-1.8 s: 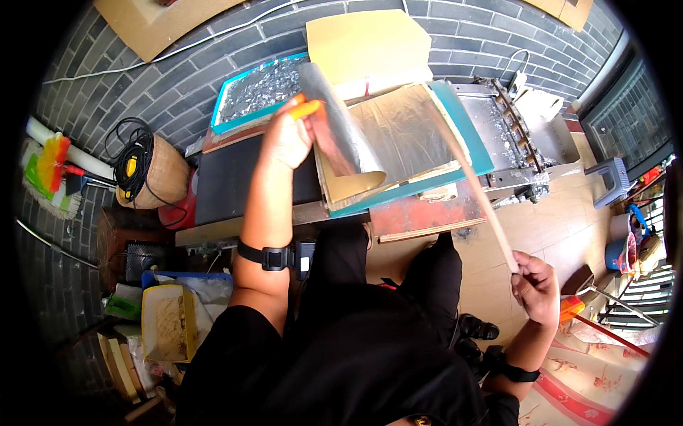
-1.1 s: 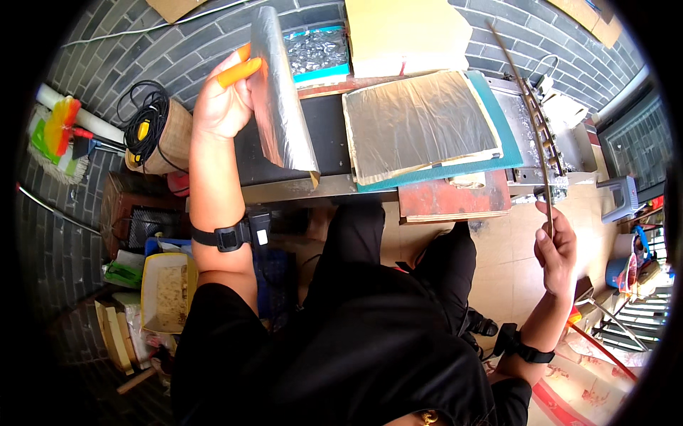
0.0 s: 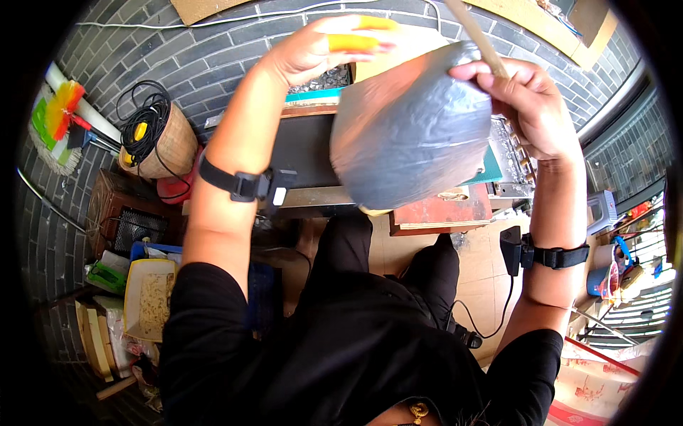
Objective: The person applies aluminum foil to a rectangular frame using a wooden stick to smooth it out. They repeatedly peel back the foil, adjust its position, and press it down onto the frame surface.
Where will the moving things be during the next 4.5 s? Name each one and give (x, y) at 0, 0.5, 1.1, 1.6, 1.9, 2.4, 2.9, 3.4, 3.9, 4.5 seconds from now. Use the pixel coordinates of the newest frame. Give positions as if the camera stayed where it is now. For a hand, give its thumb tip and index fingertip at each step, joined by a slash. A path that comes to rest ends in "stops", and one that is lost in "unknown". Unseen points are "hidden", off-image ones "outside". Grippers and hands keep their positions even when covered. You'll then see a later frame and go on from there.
long flat wooden stick: (477, 38) (569, 13) (546, 41) (502, 97) (482, 111) (484, 109) (490, 105) (494, 157) (470, 205) (489, 212)
paper-backed silver foil sheet: (414, 130) (494, 106) (466, 116) (419, 132) (411, 141) (412, 143) (410, 141) (420, 141) stops
left hand: (369, 38)/(389, 33) (408, 136)/(433, 142) (392, 113)/(398, 114) (370, 123)/(369, 122) (365, 143)/(358, 135) (355, 144)/(333, 127) (349, 144)/(333, 133) (354, 150)/(337, 138) (350, 143)/(334, 133) (460, 177)/(463, 148)
right hand: (482, 74)/(460, 74) (565, 35)/(541, 23) (537, 70)/(522, 63) (492, 130)/(479, 128) (478, 152)/(467, 155) (485, 158)/(477, 158) (493, 161)/(490, 159) (503, 217)/(498, 211) (487, 279)/(489, 265) (502, 286)/(504, 269)

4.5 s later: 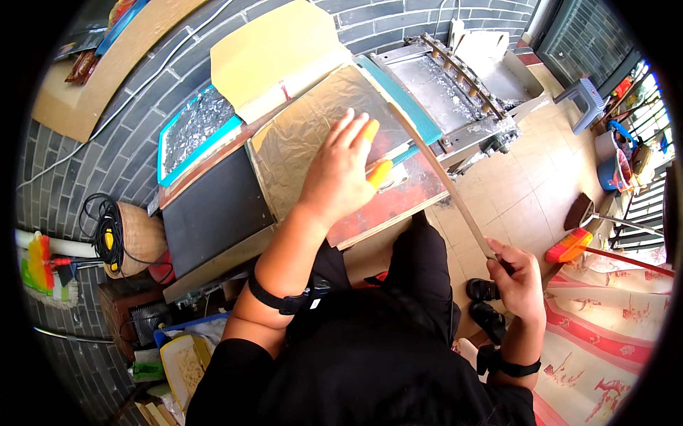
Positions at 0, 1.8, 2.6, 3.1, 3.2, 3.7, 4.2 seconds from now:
long flat wooden stick: (445, 181) (460, 201) (412, 154) (408, 146) (412, 147) (403, 147) (408, 152)
thin silver foil sheet: hidden (317, 133) (356, 123) (327, 142) stops
yellow paper sheet: (274, 51) (274, 51) (274, 51) (278, 45) (284, 45) (275, 46) (294, 84)
left hand: (385, 160)/(372, 123) (340, 105)/(305, 72) (364, 111)/(362, 83) (253, 57)/(254, 42) (256, 59)/(259, 46) (259, 55)/(261, 49) (301, 120)/(307, 94)
right hand: (490, 266)/(487, 244) (518, 281)/(514, 262) (438, 194)/(428, 181) (437, 191)/(427, 184) (440, 194)/(430, 184) (439, 200)/(428, 188) (439, 200)/(431, 189)

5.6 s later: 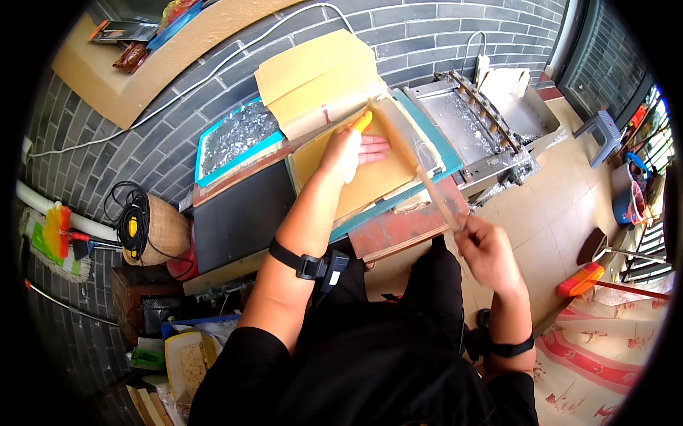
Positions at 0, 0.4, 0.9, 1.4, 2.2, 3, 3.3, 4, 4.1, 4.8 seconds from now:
long flat wooden stick: (419, 170) (424, 212) (408, 193) (383, 189) (385, 182) (382, 194) (370, 204) (368, 209) (368, 207) (373, 200)
thin silver foil sheet: (397, 138) (346, 152) (315, 164) (318, 163) (302, 168) (293, 161) (299, 165) (305, 167) (306, 166) (311, 163)
yellow paper sheet: (352, 170) (338, 203) (323, 215) (324, 216) (321, 220) (318, 218) (314, 219) (317, 218) stops
left hand: (371, 119)/(376, 125) (330, 136)/(330, 132) (283, 148)/(290, 136) (285, 147)/(292, 137) (261, 154)/(270, 142) (261, 147)/(273, 131) (273, 148)/(293, 132) (282, 147)/(304, 134) stops
right hand: (460, 240)/(454, 225) (486, 286)/(477, 268) (460, 257)/(452, 241) (430, 238)/(429, 234) (430, 235)/(420, 221) (418, 262)/(411, 246) (409, 276)/(401, 256) (406, 275)/(393, 258) (406, 273)/(394, 264) (409, 262)/(394, 250)

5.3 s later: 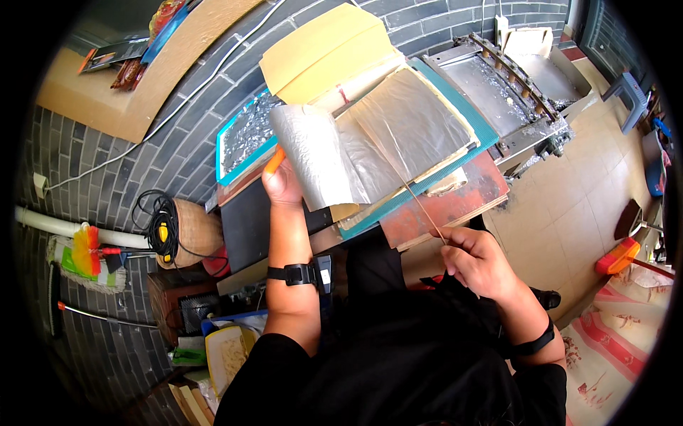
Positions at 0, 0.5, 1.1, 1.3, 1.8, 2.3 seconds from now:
long flat wooden stick: (406, 183) (405, 182) (412, 162) (392, 169) (333, 223) (333, 222)
thin silver foil sheet: (318, 158) (293, 175) (281, 205) (282, 210) stops
yellow paper sheet: (346, 212) (325, 137) (300, 161) stops
left hand: (281, 147)/(296, 128) (246, 178)/(257, 158) (231, 215)/(234, 203) (238, 219)/(241, 210) (242, 220)/(244, 212) (235, 219)/(235, 213)
right hand: (448, 247)/(432, 236) (450, 246)/(434, 232) (463, 236)/(454, 215) (459, 234)/(446, 212) (405, 248)/(386, 236) (398, 244)/(379, 232)

